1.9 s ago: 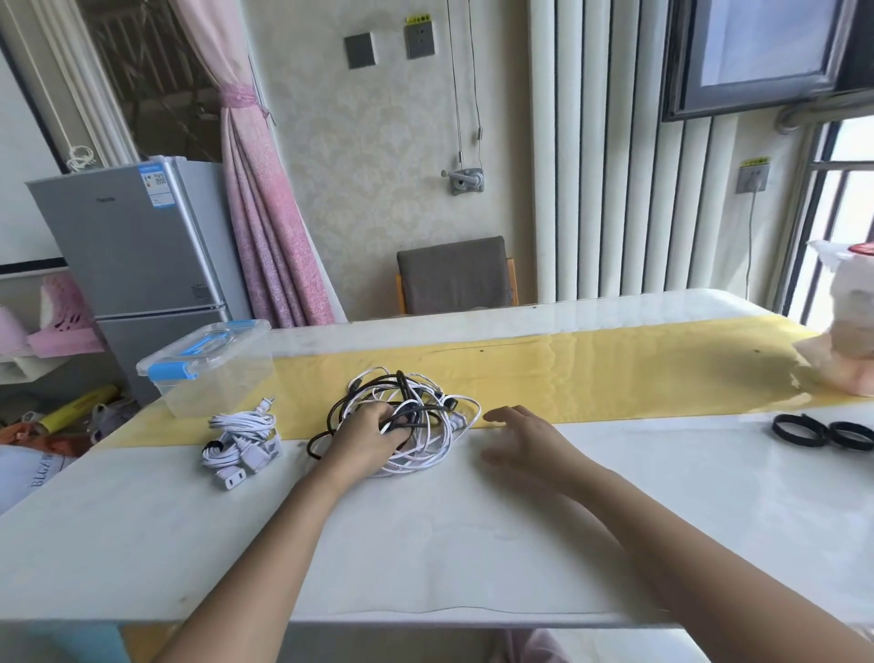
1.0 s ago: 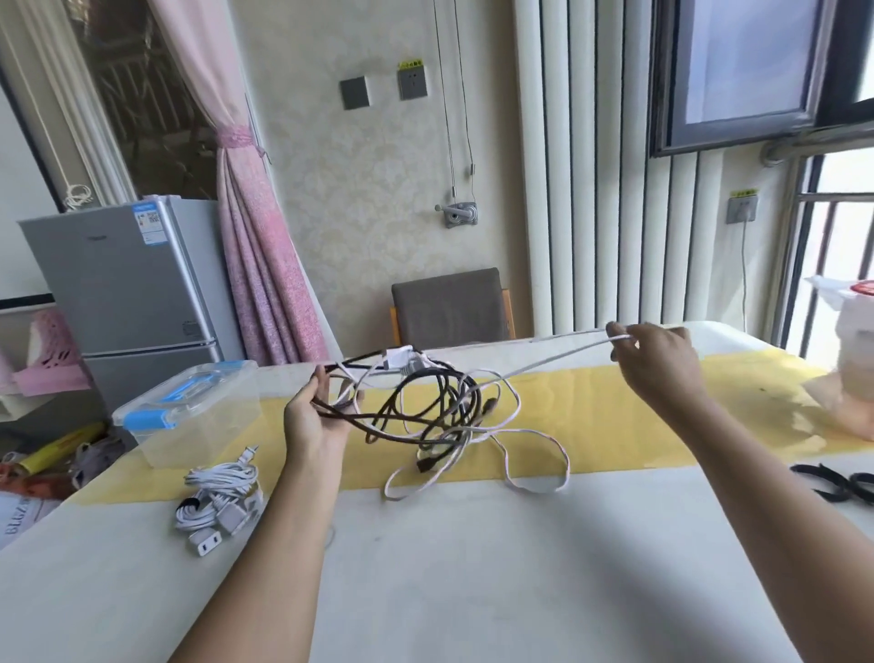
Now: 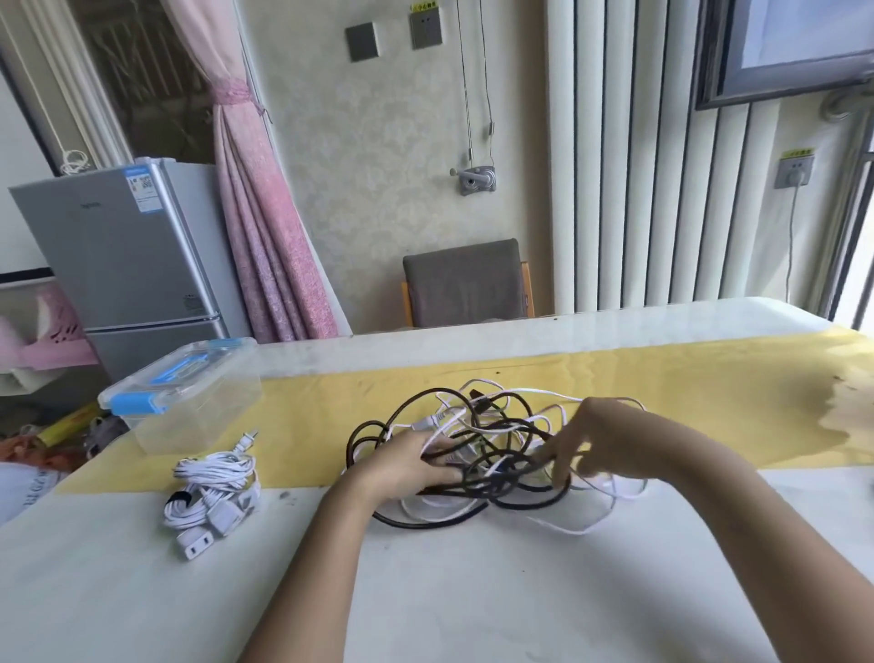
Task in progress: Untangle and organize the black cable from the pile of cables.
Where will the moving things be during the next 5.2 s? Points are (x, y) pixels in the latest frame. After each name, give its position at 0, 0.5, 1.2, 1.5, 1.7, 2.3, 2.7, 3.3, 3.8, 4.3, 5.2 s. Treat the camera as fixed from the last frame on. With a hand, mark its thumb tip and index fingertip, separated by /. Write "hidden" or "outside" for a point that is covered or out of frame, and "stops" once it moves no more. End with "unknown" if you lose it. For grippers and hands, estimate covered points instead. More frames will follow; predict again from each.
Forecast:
tangled black and white cables: (481, 458) (501, 472) (490, 479) (491, 468) (487, 469) (486, 474) (496, 470) (499, 464) (506, 473) (525, 467) (528, 468)
left hand: (465, 474)/(466, 454) (479, 506)/(500, 473) (462, 439)/(460, 461) (450, 410)/(473, 419) (447, 439)/(481, 408) (472, 469)/(478, 417) (437, 456)/(433, 437) (435, 410)/(460, 417) (472, 418)/(453, 396) (475, 463)/(487, 456) (468, 410)/(441, 358)
right hand: (584, 471)/(547, 487) (511, 426)/(516, 395) (510, 436)/(481, 435) (449, 462)/(457, 480) (467, 439)/(460, 469) (500, 412)/(508, 431) (543, 408)/(543, 426) (569, 409)/(531, 409) (498, 401)/(496, 425) (591, 317)/(598, 351) (580, 333)/(573, 368)

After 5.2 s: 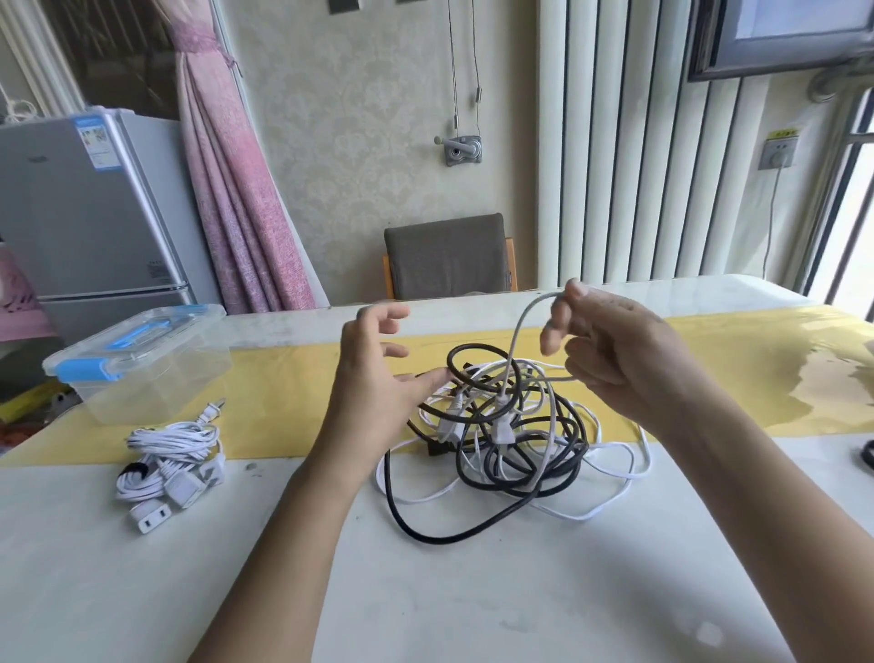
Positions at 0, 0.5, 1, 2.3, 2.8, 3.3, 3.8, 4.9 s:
tangled black and white cables: (508, 435) (517, 447) (501, 440) (536, 455) (562, 408) (581, 420) (602, 435) (592, 445)
left hand: (446, 376)/(418, 320) (485, 398)/(484, 390) (421, 321)/(434, 353) (498, 358)/(504, 365) (293, 351)/(311, 350) (466, 349)/(488, 318) (576, 378)/(545, 391) (345, 342)/(366, 350)
right hand: (568, 290)/(559, 326) (520, 335)/(476, 336) (509, 349)/(499, 340) (501, 353)/(484, 359) (865, 245)/(822, 247) (666, 330)/(718, 253) (591, 374)/(580, 368) (549, 329)/(553, 326)

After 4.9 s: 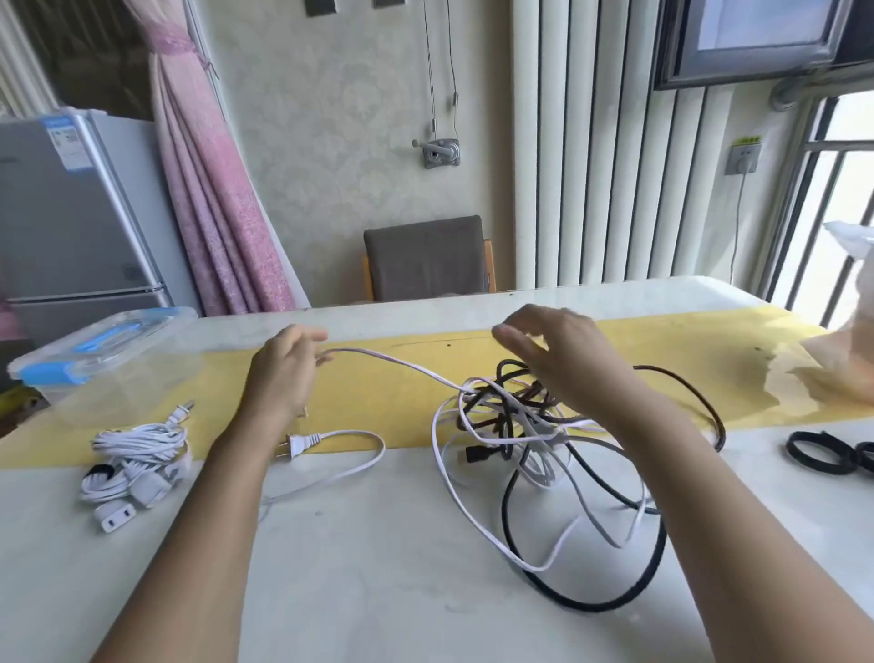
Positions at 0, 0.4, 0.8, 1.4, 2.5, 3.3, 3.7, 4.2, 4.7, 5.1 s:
tangled black and white cables: (539, 440) (541, 444) (529, 355) (540, 420) (514, 392) (570, 345) (560, 391) (579, 417) (587, 403) (565, 391)
left hand: (307, 345)/(329, 352) (479, 399)/(454, 405) (393, 278)/(406, 300) (568, 401)/(602, 444) (549, 421)/(539, 421) (288, 303)/(311, 315) (424, 321)/(444, 338) (423, 347)/(428, 346) (555, 427)/(548, 457) (364, 272)/(370, 297)
right hand: (497, 332)/(504, 328) (491, 400)/(505, 394) (610, 276)/(609, 284) (559, 343)/(525, 346) (530, 373)/(543, 382) (671, 279)/(671, 310) (563, 346)/(534, 297) (531, 380)/(534, 409) (563, 314)/(556, 287) (552, 333)/(548, 330)

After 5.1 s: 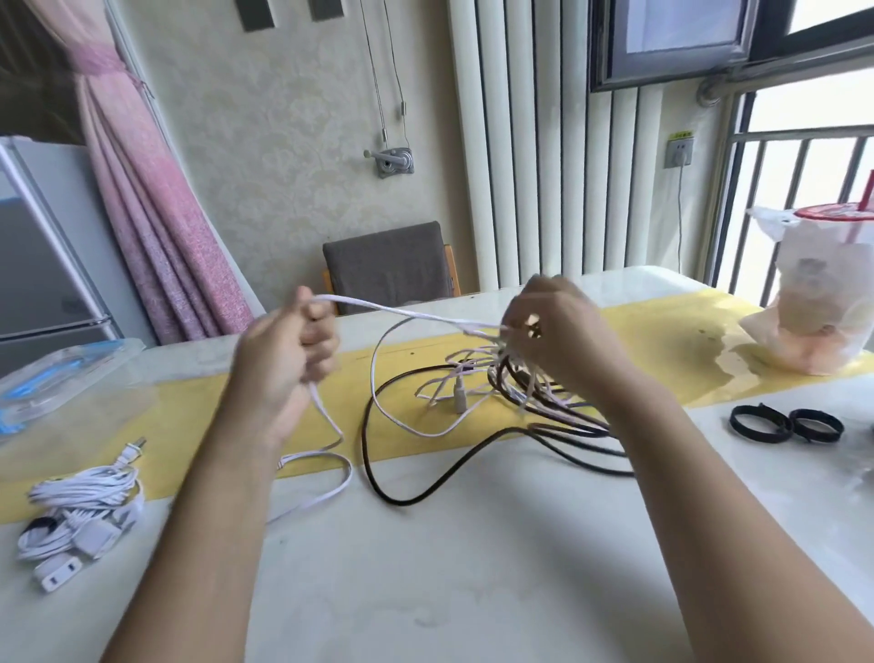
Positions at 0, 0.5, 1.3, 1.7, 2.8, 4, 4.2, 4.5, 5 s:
tangled black and white cables: (519, 390) (494, 401) (501, 383) (491, 401) (461, 378) (484, 424) (482, 428) (479, 416) (486, 378)
left hand: (308, 288)/(314, 313) (279, 367)/(296, 396) (432, 388)/(439, 396) (458, 420)/(474, 424) (372, 396)/(371, 394) (370, 343)/(389, 369) (367, 335)/(389, 357) (443, 413)/(450, 398) (315, 354)/(302, 368)
right hand: (503, 333)/(500, 331) (478, 364)/(495, 347) (542, 312)/(526, 305) (497, 332)/(478, 367) (566, 311)/(569, 305) (415, 418)/(433, 405) (428, 407)/(441, 411) (447, 349)/(464, 362) (647, 222)/(634, 234)

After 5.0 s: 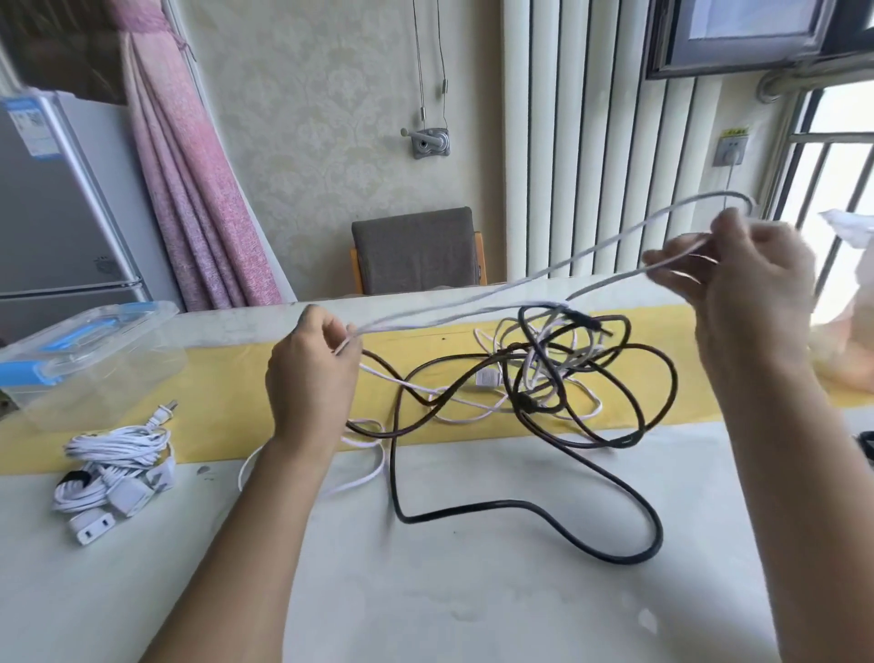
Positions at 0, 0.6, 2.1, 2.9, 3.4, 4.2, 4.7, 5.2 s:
tangled black and white cables: (539, 369) (537, 411) (545, 421) (532, 409) (520, 421) (522, 357) (488, 368) (479, 380)
left hand: (357, 330)/(344, 343) (463, 476)/(471, 332) (487, 375)/(500, 369) (473, 349)/(457, 378) (460, 395)/(499, 385) (399, 374)/(426, 378) (412, 356)/(457, 384) (415, 365)/(432, 388)
right hand: (738, 213)/(722, 225) (490, 340)/(481, 342) (480, 387)/(481, 352) (553, 333)/(530, 342) (486, 386)/(474, 341) (613, 284)/(650, 295) (528, 339)/(504, 347) (574, 362)/(569, 291)

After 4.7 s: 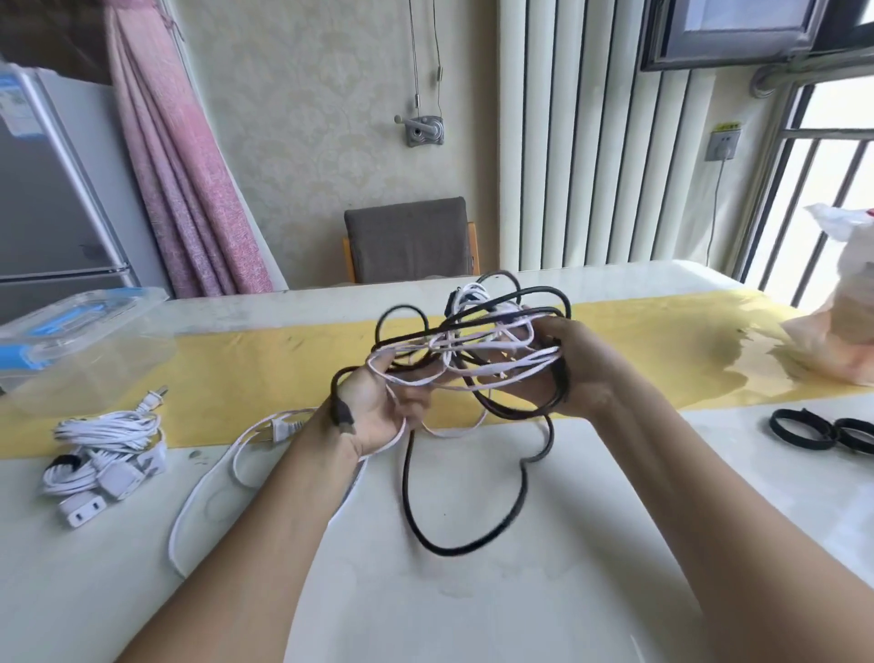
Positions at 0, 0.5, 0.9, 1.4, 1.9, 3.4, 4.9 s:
tangled black and white cables: (478, 355) (469, 368) (447, 373) (512, 379) (519, 395) (481, 383) (448, 363)
left hand: (403, 344)/(447, 372) (407, 353)/(422, 375) (444, 348)/(435, 364) (447, 346)/(410, 346) (456, 337)/(456, 369) (457, 348)/(458, 361) (397, 326)/(392, 348)
right hand: (518, 328)/(494, 334) (563, 351)/(559, 281) (436, 381)/(435, 372) (569, 288)/(561, 310) (534, 279)/(509, 267) (483, 395)/(485, 334) (453, 388)/(470, 361)

